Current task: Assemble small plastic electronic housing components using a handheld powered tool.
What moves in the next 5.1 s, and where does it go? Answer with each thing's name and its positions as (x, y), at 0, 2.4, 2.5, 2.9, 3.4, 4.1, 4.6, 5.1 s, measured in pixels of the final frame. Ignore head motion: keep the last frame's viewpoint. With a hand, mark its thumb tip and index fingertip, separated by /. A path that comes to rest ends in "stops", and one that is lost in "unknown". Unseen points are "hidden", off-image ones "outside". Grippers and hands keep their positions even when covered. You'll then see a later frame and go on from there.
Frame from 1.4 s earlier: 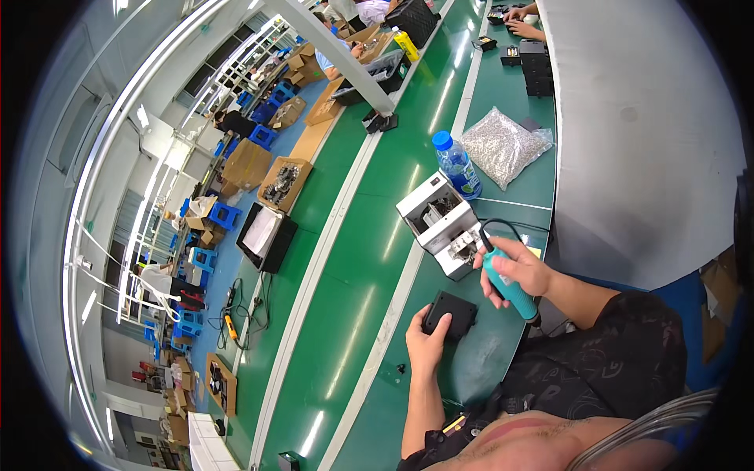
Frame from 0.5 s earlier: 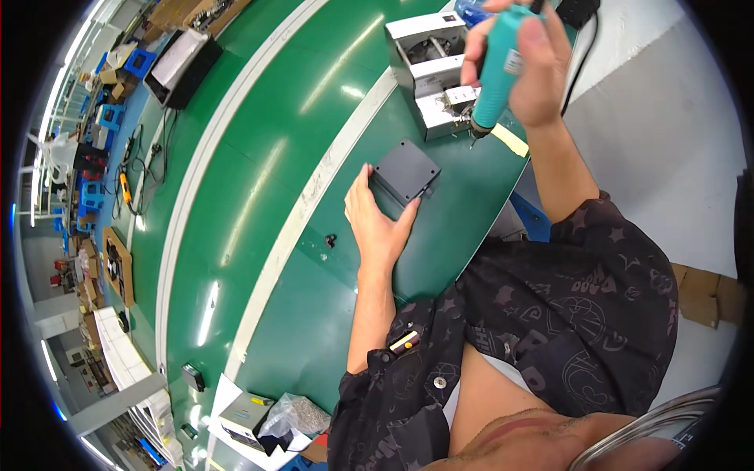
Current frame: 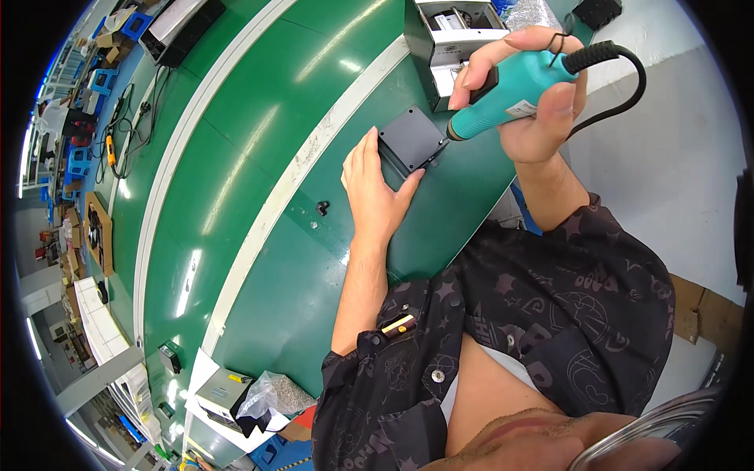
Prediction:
teal electric screwdriver: (509, 94) (471, 58) (493, 60) (535, 35) (437, 80) (360, 91) (574, 80) (556, 49)
black square plastic housing: (411, 141) (413, 151) (410, 153) (413, 146) (416, 151) (402, 164) (417, 148) (416, 148)
right hand: (569, 92)/(505, 28) (488, 42)/(449, 2) (539, 45)/outside (577, 7)/outside (481, 25)/(417, 2) (356, 85)/(329, 60) (630, 85)/(578, 32) (596, 46)/outside

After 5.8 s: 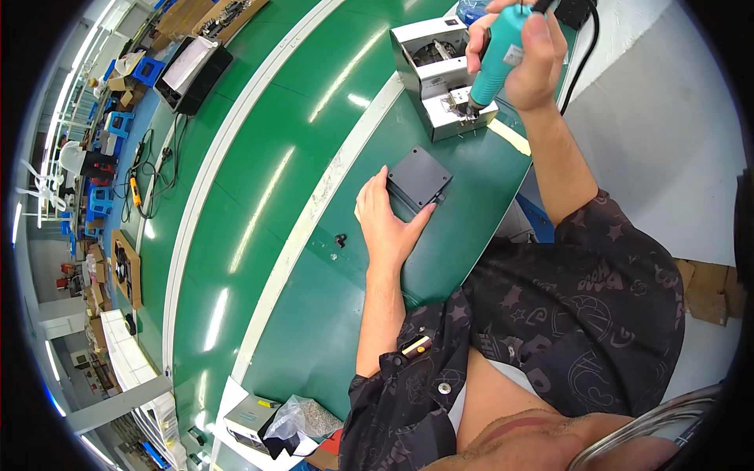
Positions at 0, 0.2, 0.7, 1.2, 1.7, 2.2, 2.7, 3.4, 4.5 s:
teal electric screwdriver: (501, 57) (518, 79) (451, 186) (425, 189) (470, 163) (476, 186) (477, 185) (471, 189) (450, 190)
black square plastic housing: (419, 178) (418, 179) (406, 189) (401, 198) (411, 184) (419, 183) (278, 151) (210, 279) (210, 279)
left hand: (427, 208)/(387, 170) (428, 208)/(389, 171) (431, 207)/(390, 170) (429, 208)/(393, 169) (426, 207)/(390, 170) (420, 208)/(381, 176) (297, 170)/(255, 168) (415, 203)/(413, 187) (416, 203)/(415, 189)
right hand: (532, 19)/(496, 2) (539, 24)/(499, 19) (529, 171)/(445, 133) (459, 202)/(395, 164) (481, 168)/(432, 145) (439, 157)/(438, 172) (444, 154)/(442, 175) (431, 159)/(436, 179) (409, 160)/(416, 178)

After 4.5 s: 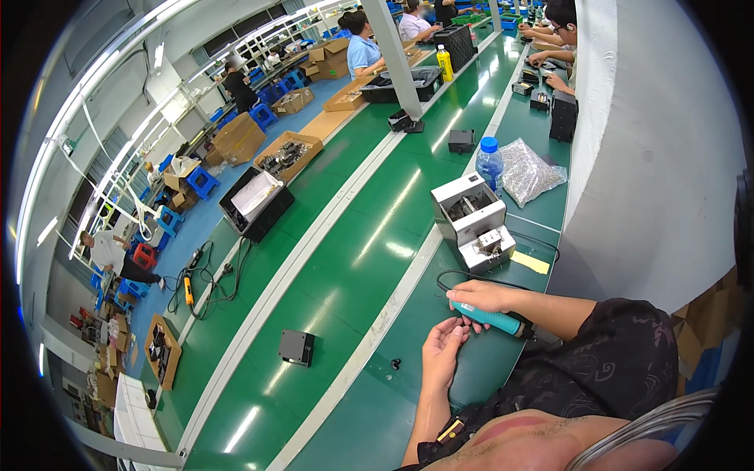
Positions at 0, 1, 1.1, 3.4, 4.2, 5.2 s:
teal electric screwdriver: (485, 316) (488, 314) (488, 315) (491, 310) (490, 310) (531, 206)
black square plastic housing: (461, 140) (461, 140) (461, 140) (461, 140) (392, 242) (462, 313)
right hand: (451, 295)/(457, 310) (456, 307)/(459, 309) (456, 309)/(460, 309) (463, 298)/(462, 299) (464, 298)/(460, 301) (544, 197)/(532, 176)

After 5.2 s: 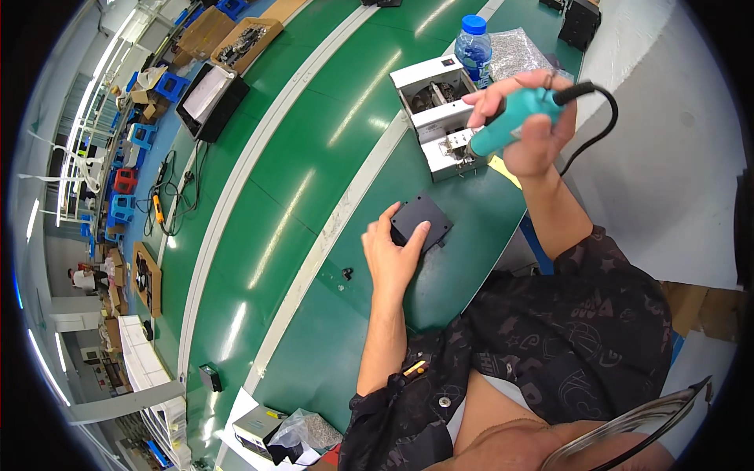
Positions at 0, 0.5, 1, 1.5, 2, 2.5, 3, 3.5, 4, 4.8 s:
teal electric screwdriver: (516, 120) (479, 189) (435, 222) (477, 206) (480, 117) (431, 249) (418, 262) (495, 187) (476, 126) (376, 210)
left hand: (422, 226)/(398, 211) (422, 225)/(392, 209) (424, 226)/(394, 210) (428, 236)/(393, 209) (432, 253)/(401, 210) (435, 251)/(402, 209) (436, 249)/(407, 208) (435, 255)/(405, 212) (439, 255)/(405, 211) (441, 252)/(410, 211)
right hand: (538, 114)/(524, 79) (513, 171)/(479, 134) (449, 242)/(428, 192) (524, 217)/(485, 162) (514, 93)/(483, 69) (475, 275)/(432, 215) (427, 293)/(395, 247) (541, 192)/(506, 143) (503, 86)/(467, 60) (389, 207)/(360, 165)

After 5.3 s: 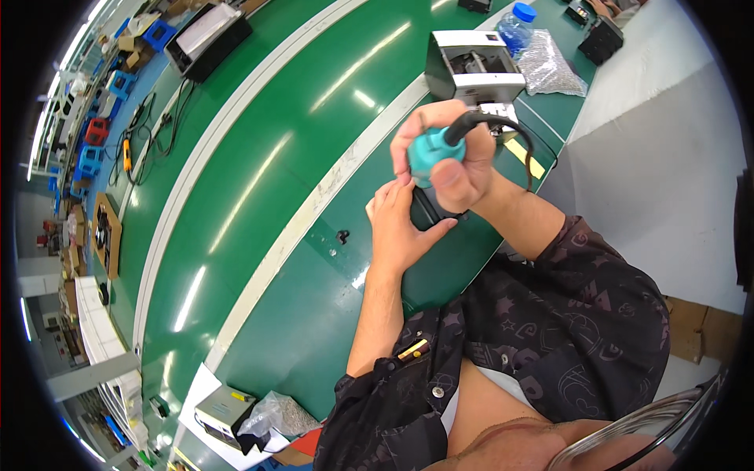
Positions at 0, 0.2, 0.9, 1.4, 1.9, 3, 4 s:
teal electric screwdriver: (435, 154) (464, 151) (541, 114) (499, 119) (477, 130) (513, 190) (518, 201)
black square plastic housing: (431, 205) (450, 199) (459, 194) (452, 190) (480, 209) (213, 306) (213, 306)
black square plastic housing: (475, 5) (475, 5) (475, 5) (475, 5) (475, 5) (475, 5) (430, 91)
left hand: (447, 226)/(423, 178) (447, 226)/(420, 178) (446, 223)/(418, 176) (447, 223)/(419, 176) (445, 224)/(417, 179) (389, 105)/(372, 79) (337, 124)/(331, 103)
right hand: (435, 163)/(412, 117) (465, 161)/(436, 109) (575, 88)/(544, 56) (521, 108)/(492, 71) (470, 127)/(457, 92) (491, 164)/(485, 175) (498, 173)/(489, 180)

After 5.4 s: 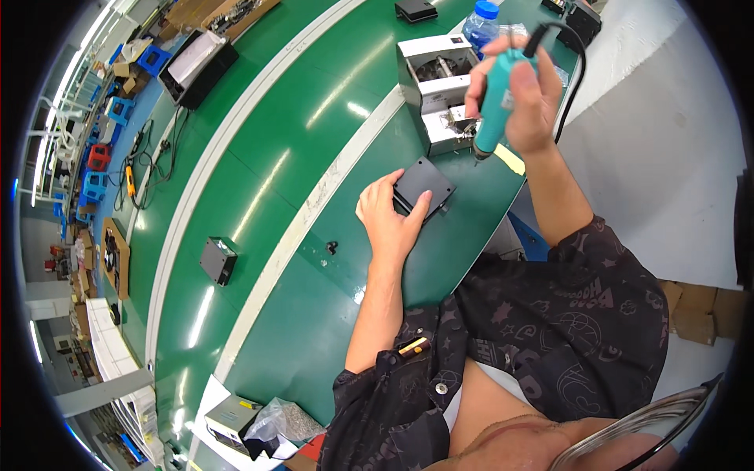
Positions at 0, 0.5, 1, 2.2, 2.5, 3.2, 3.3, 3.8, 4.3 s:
teal electric screwdriver: (497, 101) (517, 85) (515, 138) (530, 87) (494, 90) (442, 190) (445, 194) (545, 119) (503, 74)
black square plastic housing: (423, 188) (424, 189) hidden (427, 186) (422, 187) (411, 191) (407, 195) (436, 180) (436, 180)
black square plastic housing: (415, 9) (415, 9) (415, 9) (415, 9) (415, 9) (415, 9) (415, 9) (415, 9) (306, 116)
right hand: (524, 66)/(487, 44) (573, 68)/(541, 32) (554, 114)/(513, 82) (585, 82)/(547, 36) (511, 39)/(477, 29) (471, 209)/(429, 155) (457, 219)/(422, 166) (597, 129)/(556, 74) (527, 42)/(490, 20)

